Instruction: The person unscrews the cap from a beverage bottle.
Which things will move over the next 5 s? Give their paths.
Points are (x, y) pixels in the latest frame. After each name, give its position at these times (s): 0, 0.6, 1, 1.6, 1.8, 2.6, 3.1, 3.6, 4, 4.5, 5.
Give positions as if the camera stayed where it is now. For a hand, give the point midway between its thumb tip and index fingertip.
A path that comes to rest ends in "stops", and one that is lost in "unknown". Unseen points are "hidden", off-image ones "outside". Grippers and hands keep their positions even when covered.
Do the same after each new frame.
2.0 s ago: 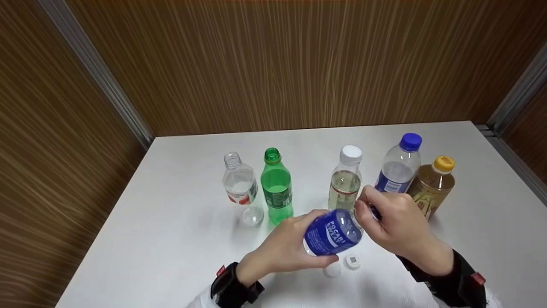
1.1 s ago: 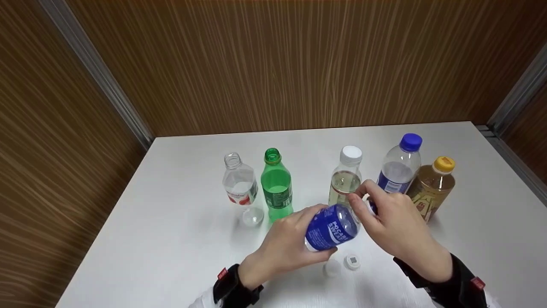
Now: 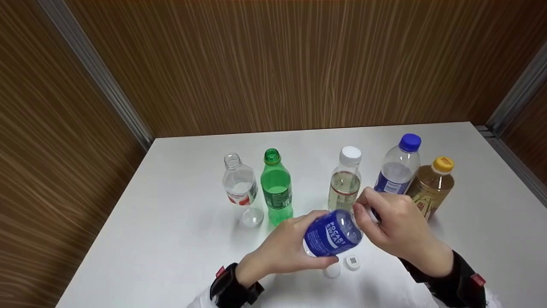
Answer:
right hand: (364, 207) (358, 199) (356, 195) (361, 205) (360, 206) (361, 203) (363, 206) (362, 203) (362, 200) (359, 201) (360, 206)

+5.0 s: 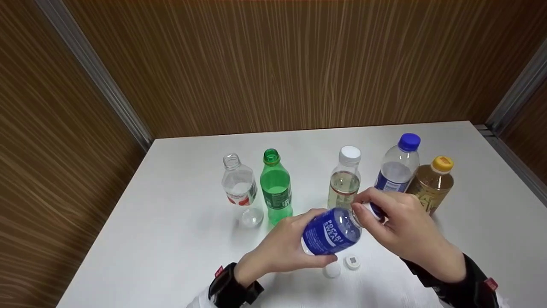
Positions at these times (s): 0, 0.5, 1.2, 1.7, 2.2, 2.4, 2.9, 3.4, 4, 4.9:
Pocari Sweat bottle with blue label: (328, 233) (327, 231) (327, 229) (328, 233) (328, 231) (328, 229) (328, 229) (327, 229) (324, 224) (323, 222)
white cap with blue logo: (371, 210) (368, 207) (368, 205) (370, 208) (369, 206) (369, 205) (370, 205) (377, 202) (392, 203) (383, 226)
left hand: (339, 233) (337, 230) (335, 227) (339, 232) (338, 230) (337, 228) (336, 228) (336, 227) (333, 223) (332, 221)
right hand: (359, 206) (359, 199) (358, 201) (360, 204) (362, 196) (360, 197) (358, 200) (364, 196) (380, 196) (376, 224)

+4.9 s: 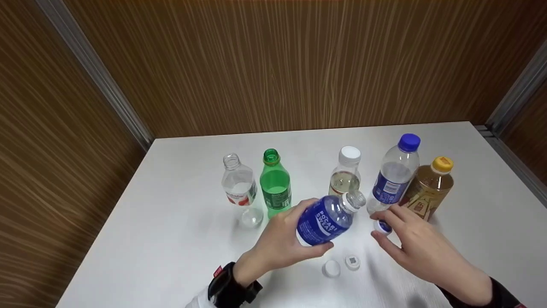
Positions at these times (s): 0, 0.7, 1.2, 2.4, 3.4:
white cap with blue logo: (383, 226) (369, 256) (365, 259) stops
right hand: (375, 224) (368, 258) (362, 263) (361, 260) (355, 212)

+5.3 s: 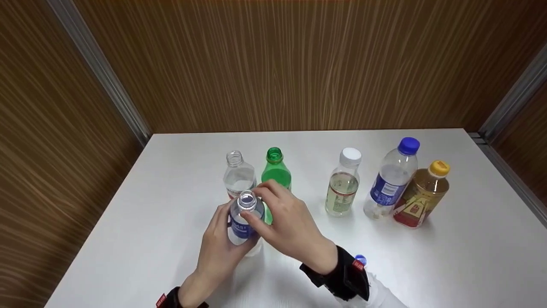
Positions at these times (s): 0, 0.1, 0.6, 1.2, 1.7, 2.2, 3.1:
left hand: (254, 215) (253, 214) (252, 214) (252, 212) (252, 212) (250, 211) (241, 204)
right hand: (251, 202) (250, 202) (250, 201) (250, 201) (250, 201) (250, 201) (261, 199)

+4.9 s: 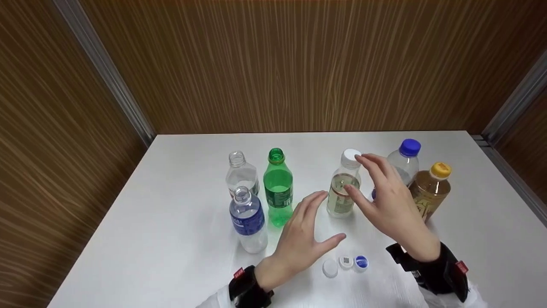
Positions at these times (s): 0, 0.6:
left hand: (340, 211) (346, 189)
right hand: (356, 171) (357, 159)

